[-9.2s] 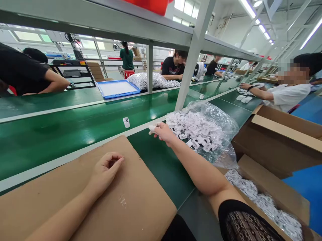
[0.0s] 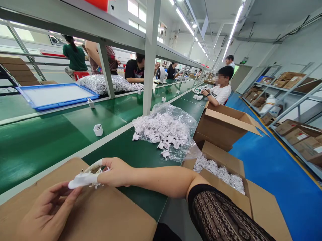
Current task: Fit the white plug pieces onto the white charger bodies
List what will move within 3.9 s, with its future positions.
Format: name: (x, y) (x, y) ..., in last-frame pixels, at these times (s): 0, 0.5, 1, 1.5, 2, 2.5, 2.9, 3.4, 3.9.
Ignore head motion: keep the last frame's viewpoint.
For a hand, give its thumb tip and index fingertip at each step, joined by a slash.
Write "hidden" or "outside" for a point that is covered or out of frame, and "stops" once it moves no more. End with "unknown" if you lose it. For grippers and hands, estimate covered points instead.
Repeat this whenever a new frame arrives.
handful of white plug pieces: (90, 179) (91, 177) (89, 181) (94, 174) (94, 176) (92, 181) (90, 185) (79, 200) (81, 198)
white charger body: (98, 130) (98, 130) (98, 130) (98, 130) (98, 130) (53, 161) (40, 234) (44, 230) (38, 235)
right hand: (93, 187)/(84, 175) (92, 185)/(88, 175) (87, 188)/(86, 177) (88, 176)/(89, 172) (85, 178)/(87, 174) unknown

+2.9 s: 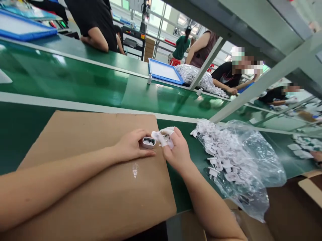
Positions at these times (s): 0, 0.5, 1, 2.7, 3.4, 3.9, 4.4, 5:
handful of white plug pieces: (163, 139) (154, 141) (153, 140) (164, 138) (161, 137) (166, 135) (165, 136) (163, 135)
white charger body: (148, 143) (140, 140) (141, 141) hidden hidden hidden hidden hidden
left hand: (156, 151)/(153, 139) (151, 146)/(153, 138) (150, 147)/(148, 143) unknown
right hand: (163, 140)/(159, 133) (156, 143)/(151, 136) (155, 143)/(152, 140) (161, 129)/(160, 129) (161, 137)/(156, 131) (162, 133)/(162, 131) stops

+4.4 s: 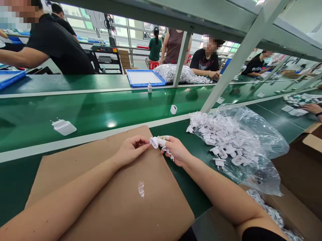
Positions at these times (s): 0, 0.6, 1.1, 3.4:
white charger body: (174, 109) (174, 109) (174, 109) (154, 155)
left hand: (151, 145)/(150, 145) (147, 142)/(147, 143) (149, 137)/(146, 135) (149, 162)/(149, 153)
right hand: (157, 142)/(157, 140) (154, 144)/(155, 141) (157, 154)/(156, 149) (156, 152)/(156, 146)

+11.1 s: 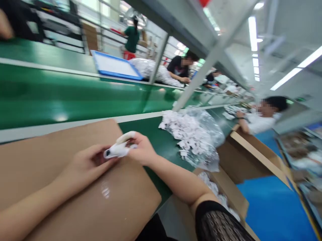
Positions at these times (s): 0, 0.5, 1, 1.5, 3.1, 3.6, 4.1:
handful of white plug pieces: (122, 149) (123, 147) (124, 145) (118, 151) (141, 127) (126, 138) (128, 136)
white charger body: (112, 153) (115, 152) (118, 150) (113, 152) hidden hidden hidden

